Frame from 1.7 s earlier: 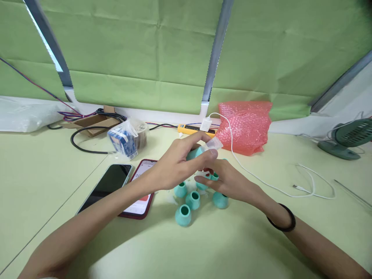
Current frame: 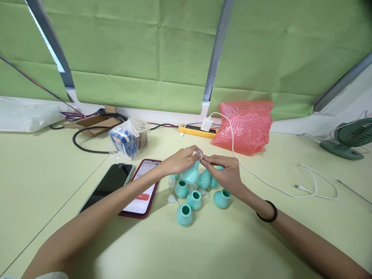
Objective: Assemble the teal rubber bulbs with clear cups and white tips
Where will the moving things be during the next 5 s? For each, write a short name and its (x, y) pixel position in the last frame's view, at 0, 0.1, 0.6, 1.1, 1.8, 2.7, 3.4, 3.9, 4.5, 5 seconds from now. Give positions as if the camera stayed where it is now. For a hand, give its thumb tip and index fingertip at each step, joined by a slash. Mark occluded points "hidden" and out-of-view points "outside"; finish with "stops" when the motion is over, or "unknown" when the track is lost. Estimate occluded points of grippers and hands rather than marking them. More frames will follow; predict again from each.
teal rubber bulb: (191, 173) (191, 173) (191, 175) (194, 176) (192, 176) (192, 175) (195, 174) (195, 175) (191, 173) (187, 164)
left hand: (201, 154)/(205, 157) (201, 154)/(204, 158) (200, 156)/(202, 159) (203, 159)/(204, 157) (202, 162)/(203, 157) (197, 165)/(199, 164) (197, 162)/(201, 160) (199, 165)/(202, 162) (195, 165)/(199, 163) (190, 158)/(196, 155)

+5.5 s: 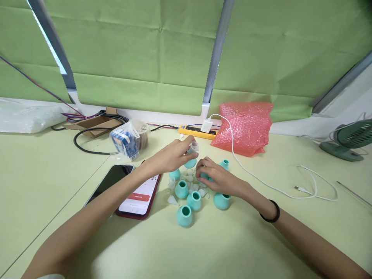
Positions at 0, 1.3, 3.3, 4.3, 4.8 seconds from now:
teal rubber bulb: (214, 181) (214, 181) (214, 181) (215, 180) (210, 147)
teal rubber bulb: (190, 160) (206, 173) (222, 156) stops
teal rubber bulb: (203, 176) (203, 176) (203, 176) (184, 142) hidden
left hand: (197, 154)/(197, 151) (206, 157)/(191, 167) (200, 181)/(197, 178) (188, 150)/(191, 134) unknown
right hand: (200, 178)/(197, 181) (201, 170)/(204, 173) (221, 153)/(219, 150) (215, 179)/(213, 171) (216, 148)/(215, 144)

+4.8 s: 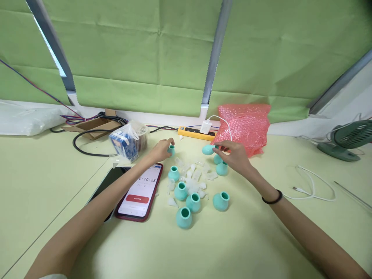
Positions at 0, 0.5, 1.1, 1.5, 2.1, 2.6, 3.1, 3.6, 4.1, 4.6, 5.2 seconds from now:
teal rubber bulb: (184, 218) (184, 218) (184, 218) (184, 218) (184, 218) (184, 218) (184, 218) (184, 218) (184, 219) (214, 200) (220, 190)
teal rubber bulb: (194, 203) (194, 203) (194, 203) (194, 203) (194, 203) (194, 203) (191, 204) (223, 180) (232, 176) (223, 183) (229, 181)
teal rubber bulb: (181, 191) (181, 191) (181, 191) (181, 191) (181, 191) (178, 192) (177, 169) (169, 166) stops
teal rubber bulb: (221, 201) (221, 201) (220, 202) (227, 186) (199, 154) (191, 154) stops
teal rubber bulb: (209, 150) (209, 158) stops
teal rubber bulb: (174, 174) (174, 174) (173, 173) (186, 147) (182, 154) stops
right hand: (214, 150)/(214, 146) (212, 155)/(210, 152) (223, 199)/(213, 182) (235, 184)/(227, 182) (207, 155)/(204, 150) (190, 150)/(189, 145) (195, 209)/(186, 195) (232, 176)/(223, 176) (240, 175)/(238, 172) (229, 184)/(223, 178) (237, 180)/(232, 175)

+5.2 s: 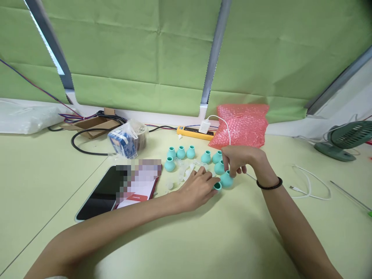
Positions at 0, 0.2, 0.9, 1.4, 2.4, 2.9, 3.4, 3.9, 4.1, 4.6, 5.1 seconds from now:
teal rubber bulb: (217, 188) (217, 189) (215, 188) (220, 178) (217, 175) stops
teal rubber bulb: (226, 180) (232, 175) (227, 166) stops
small white tip: hidden hidden hidden hidden (200, 196) (195, 203) stops
left hand: (218, 193)/(219, 184) (217, 191)/(220, 183) (190, 184)/(198, 174) (195, 198)/(200, 193) (188, 206)/(192, 199) (193, 209)/(196, 209) (193, 209)/(196, 204) stops
right hand: (233, 179)/(229, 174) (240, 174)/(235, 169) (219, 167)/(217, 157) (219, 179)/(218, 175) (201, 196)/(200, 197) (197, 206)/(194, 206) stops

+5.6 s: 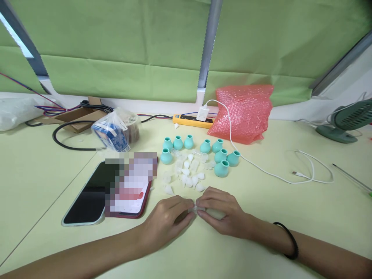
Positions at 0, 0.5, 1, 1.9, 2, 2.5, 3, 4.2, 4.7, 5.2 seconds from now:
small white tip: (196, 208) hidden hidden hidden hidden (191, 212) hidden hidden (186, 208) (184, 204)
left hand: (193, 213)/(199, 210) (193, 215)/(201, 210) (193, 216)/(200, 211) (192, 218)/(200, 211) (191, 216)/(197, 211) (197, 220)/(197, 210) (195, 218)/(192, 215) (193, 219)/(204, 205) (190, 211)/(195, 204) (186, 208)/(188, 200)
right hand: (201, 212)/(197, 212) (202, 213)/(196, 213) (202, 212)/(196, 213) (200, 215)/(196, 213) (200, 216)/(195, 210) (201, 218)/(194, 207) (199, 218)/(193, 206) (200, 219)/(199, 207) (209, 199)/(211, 188) (218, 167)/(221, 163)

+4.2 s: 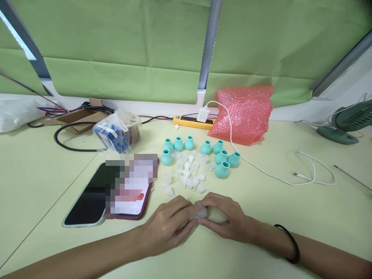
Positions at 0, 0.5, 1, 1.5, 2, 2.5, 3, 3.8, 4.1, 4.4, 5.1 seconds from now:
teal rubber bulb: (222, 170) (222, 170) (222, 170) (212, 200) (207, 214) (218, 214) (217, 217) (216, 220) (216, 220) (217, 222) (217, 227)
clear plastic cup: (200, 212) (196, 207) (194, 203) (192, 198) (191, 200) (198, 210) (200, 214) (199, 218) (200, 220) (201, 221) (199, 228)
small white tip: hidden (187, 210) (185, 206) (183, 201) (181, 203) (188, 212) (191, 214) (192, 220) (193, 223) (192, 225) (191, 231)
left hand: (194, 221)/(205, 207) (191, 213)/(196, 206) (187, 209)/(189, 201) (186, 207)/(189, 196) (180, 206)/(189, 199) (190, 218)/(197, 204) (194, 221)/(202, 208) (194, 226)/(206, 215) (193, 228)/(206, 216) (194, 229)/(206, 219) (191, 239)/(202, 220)
right hand: (201, 221)/(200, 209) (210, 201)/(212, 190) (218, 169)/(222, 164) (212, 203)/(213, 188) (202, 224)/(197, 201) (211, 214)/(204, 210) (214, 217)/(207, 215) (214, 226)/(208, 223) (214, 229)/(209, 228) (215, 234)/(211, 229) (205, 245)/(208, 237)

